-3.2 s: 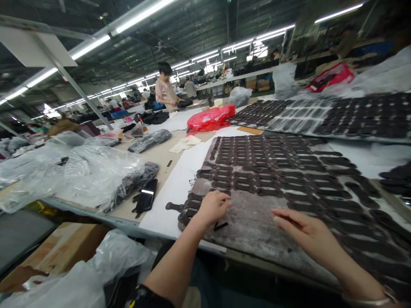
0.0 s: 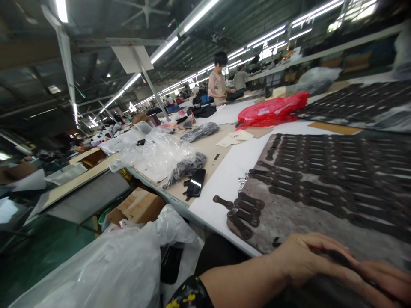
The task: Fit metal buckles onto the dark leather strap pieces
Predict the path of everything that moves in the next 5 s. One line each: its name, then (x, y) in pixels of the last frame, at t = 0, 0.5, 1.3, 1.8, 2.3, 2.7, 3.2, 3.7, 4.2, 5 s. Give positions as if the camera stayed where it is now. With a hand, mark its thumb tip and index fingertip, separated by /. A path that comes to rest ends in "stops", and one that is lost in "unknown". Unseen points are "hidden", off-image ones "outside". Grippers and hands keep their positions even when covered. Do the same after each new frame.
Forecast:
dark leather strap piece: (340, 260) (359, 264) (389, 269) outside (404, 275) (395, 280) (387, 268) (383, 262) (382, 258) (386, 275)
square metal buckle: hidden hidden (251, 168) (334, 226) (324, 230) (315, 226) (341, 241) (354, 245) (376, 260) (363, 268)
left hand: (373, 285)/(369, 262) (251, 176)/(250, 173) (255, 172)/(253, 173) (332, 225)/(330, 219) (327, 224)/(327, 231) (322, 221)/(316, 218) (345, 243)/(344, 240) (350, 258)/(358, 240) (363, 268)/(376, 264) (374, 274)/(372, 260)

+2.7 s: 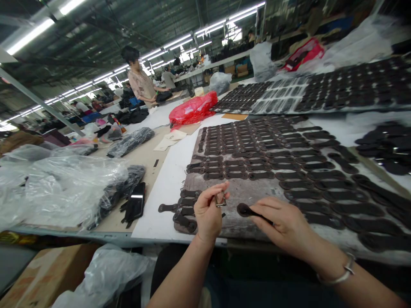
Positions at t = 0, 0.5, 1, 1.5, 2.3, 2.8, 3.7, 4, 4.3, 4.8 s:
dark leather strap piece: (253, 213) (253, 206) (253, 202) (251, 200) (251, 211) (249, 207) (251, 208) (254, 208) (258, 205) (255, 203)
square metal buckle: (220, 199) (239, 200) (245, 198) (254, 202) (250, 211) (248, 208) (251, 209) hidden hidden hidden
left hand: (222, 193)/(220, 192) (241, 200)/(241, 198) (246, 208)/(246, 194) (251, 210)/(255, 204) (253, 212)/(253, 203) (253, 211)/(250, 201) (251, 212)/(253, 199) (253, 215)/(248, 193) (260, 220)/(251, 195) (255, 211)/(255, 204)
right hand: (254, 216)/(247, 212) (255, 210)/(249, 209) (258, 206)/(256, 208) (259, 206)/(259, 212) (252, 218)/(251, 184) (260, 209)/(255, 183) (258, 208)/(257, 180) (250, 226)/(260, 178) (259, 212)/(270, 173) (260, 210)/(264, 176)

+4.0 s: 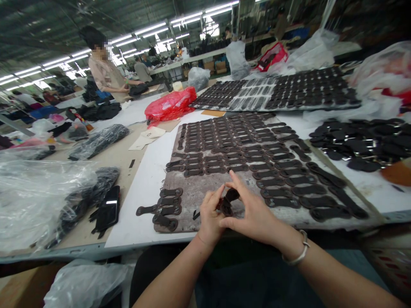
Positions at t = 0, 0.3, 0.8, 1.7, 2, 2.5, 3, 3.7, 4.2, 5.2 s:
left hand: (228, 206)/(224, 186) (235, 209)/(227, 188) (230, 202)/(230, 196) (228, 199)/(228, 195) (227, 199)/(228, 196) (222, 196)/(226, 191) (225, 199)/(225, 193) (233, 202)/(238, 208) (230, 203)/(230, 211) (230, 201)/(239, 209)
right hand: (225, 217)/(233, 171) (233, 202)/(241, 166) (234, 201)/(237, 169) (232, 195)/(228, 189) (232, 195)/(228, 189) (233, 192)/(231, 191) (231, 197)/(227, 192) (234, 195)/(230, 193) (234, 199)/(227, 187) (233, 196)/(229, 204)

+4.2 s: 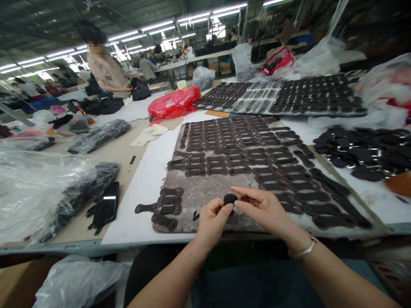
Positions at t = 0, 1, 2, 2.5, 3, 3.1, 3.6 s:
dark leather strap piece: (230, 200) (234, 209) (230, 208) (229, 207) (231, 202) stops
left hand: (233, 205)/(233, 214) (233, 204)/(241, 212) (227, 205)/(226, 206) (226, 202)/(224, 206) (222, 196)/(232, 200) (223, 199)/(235, 203) (230, 204)/(231, 217)
right hand: (238, 202)/(230, 189) (236, 199)/(232, 207) (233, 208)/(244, 219) (232, 203)/(234, 209) (236, 196)/(238, 206) (236, 196)/(237, 205) (232, 201)/(229, 200)

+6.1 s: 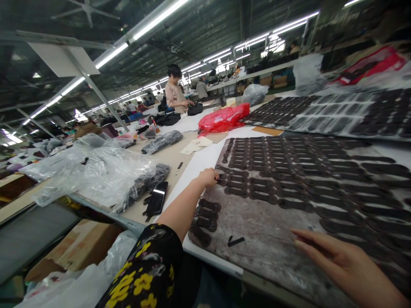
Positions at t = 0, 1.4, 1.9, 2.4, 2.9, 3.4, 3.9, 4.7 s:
dark leather strap piece: (222, 177) (281, 248) (283, 254) (289, 272) (276, 252) (279, 242) (285, 244) (285, 242)
left hand: (215, 182)/(218, 180) (267, 242)/(272, 248) (268, 237)/(278, 234) (274, 258)/(283, 245) (274, 242)/(275, 235) (274, 240)/(272, 227) (203, 188)/(201, 188) (195, 181)/(195, 182)
right hand: (299, 246)/(291, 235) (292, 252)/(281, 239) (281, 245)/(279, 253) (279, 257)/(269, 260) (271, 254)/(267, 251) (272, 247)/(267, 242) (277, 246)/(273, 243) (279, 247)/(274, 241)

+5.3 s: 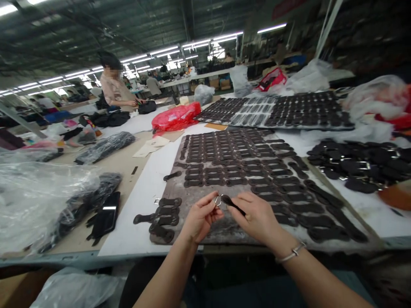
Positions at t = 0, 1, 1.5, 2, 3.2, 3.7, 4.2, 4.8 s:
dark leather strap piece: (232, 204) (230, 213) (226, 213) (226, 211) (225, 206) (232, 205) (229, 209) (225, 206)
square metal buckle: (218, 202) (226, 213) (226, 213) (226, 211) hidden (231, 218) stops
left hand: (217, 203)/(218, 192) (224, 219)/(228, 208) (224, 215)/(226, 205) (227, 215)/(224, 210) (227, 212)/(224, 210) (228, 213)/(233, 207) (233, 218)/(231, 205) (229, 215)/(226, 210)
right hand: (233, 206)/(230, 205) (231, 215)/(225, 188) (233, 210)/(226, 186) (230, 208)/(230, 184) (228, 210)/(225, 195) (233, 203)/(229, 196) (231, 206)/(225, 199) (228, 207)/(224, 199)

